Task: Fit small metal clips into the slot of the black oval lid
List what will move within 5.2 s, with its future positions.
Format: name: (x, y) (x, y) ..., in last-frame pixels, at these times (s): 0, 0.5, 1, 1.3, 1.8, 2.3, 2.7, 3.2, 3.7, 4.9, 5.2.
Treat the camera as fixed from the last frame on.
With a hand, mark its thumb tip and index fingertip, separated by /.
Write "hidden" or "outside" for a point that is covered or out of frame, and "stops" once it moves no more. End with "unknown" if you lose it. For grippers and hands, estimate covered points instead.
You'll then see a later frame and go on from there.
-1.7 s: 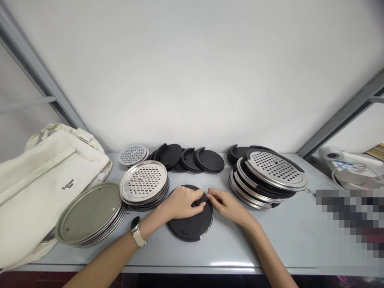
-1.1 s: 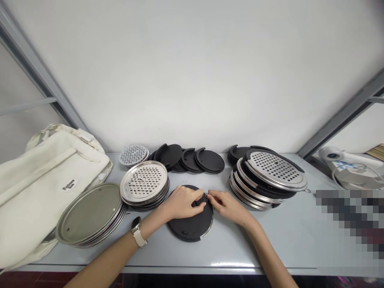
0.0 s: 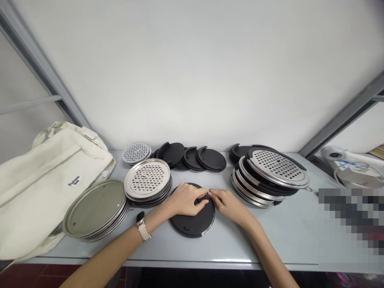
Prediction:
left hand: (206, 201)/(201, 200) (206, 202)/(201, 200) (206, 201)/(200, 199) (206, 201)/(200, 199) (206, 203)/(201, 201) (206, 204)/(202, 201) (205, 205)/(202, 203) (205, 206)/(203, 203) (206, 206)/(208, 201) (205, 205)/(210, 191) (205, 205)/(209, 193)

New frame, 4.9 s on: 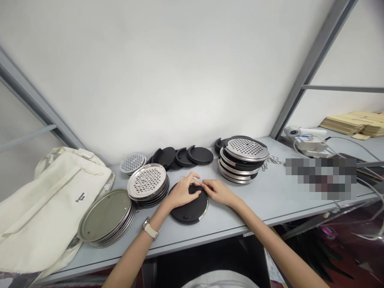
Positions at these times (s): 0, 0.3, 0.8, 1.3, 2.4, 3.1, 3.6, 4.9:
left hand: (199, 192)/(201, 180) (199, 192)/(200, 181) (199, 192)/(199, 183) (198, 188)/(198, 180) (200, 192)/(197, 190) (202, 192)/(201, 189) (201, 192)/(199, 193) (201, 195)/(199, 194)

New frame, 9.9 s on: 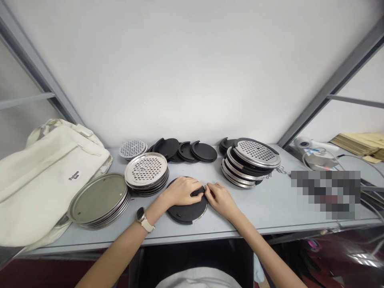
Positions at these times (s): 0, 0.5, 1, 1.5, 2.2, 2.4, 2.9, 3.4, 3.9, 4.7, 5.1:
left hand: (201, 193)/(198, 193) (201, 193)/(198, 192) (201, 193)/(197, 192) (201, 193)/(197, 192) (200, 193)/(197, 191) (201, 193)/(197, 191) (201, 193)/(197, 191) (201, 193)/(196, 191) (201, 193)/(196, 191) (198, 184)/(194, 184) (201, 192)/(197, 191)

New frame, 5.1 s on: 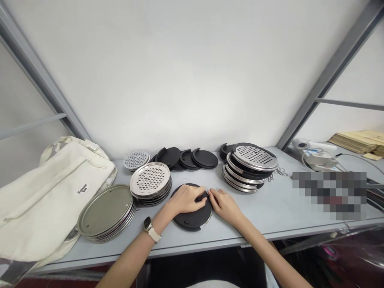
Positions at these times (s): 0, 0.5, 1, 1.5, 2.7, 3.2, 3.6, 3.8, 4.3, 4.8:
left hand: (205, 199)/(201, 198) (205, 200)/(201, 199) (204, 200)/(200, 199) (205, 201)/(200, 199) (206, 203)/(202, 201) (206, 202)/(202, 201) (204, 197)/(201, 197) (204, 196)/(200, 195) (204, 196)/(201, 196) (204, 196)/(207, 188)
right hand: (210, 193)/(210, 200) (210, 192)/(209, 199) (210, 194)/(209, 201) (209, 194)/(212, 205) (209, 195)/(210, 205) (209, 195)/(209, 205) (210, 197)/(214, 208) (210, 196)/(215, 206) (209, 194)/(212, 197) (209, 195)/(212, 198)

